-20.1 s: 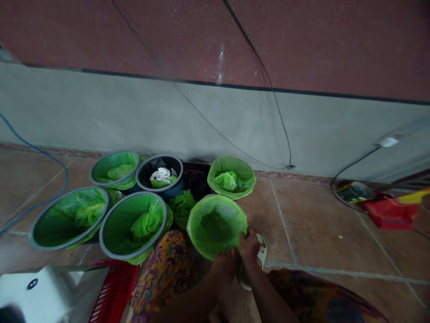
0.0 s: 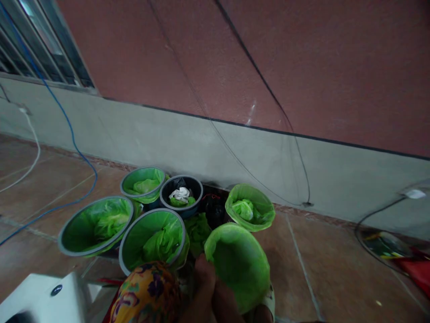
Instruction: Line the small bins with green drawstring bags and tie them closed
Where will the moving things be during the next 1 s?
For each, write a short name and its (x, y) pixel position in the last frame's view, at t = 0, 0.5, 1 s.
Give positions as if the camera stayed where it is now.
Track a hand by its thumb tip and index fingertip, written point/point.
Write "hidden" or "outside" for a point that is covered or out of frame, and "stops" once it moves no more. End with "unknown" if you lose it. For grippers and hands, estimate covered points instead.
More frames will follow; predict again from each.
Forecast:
left hand: (209, 264)/(210, 263) (209, 276)/(208, 266) unknown

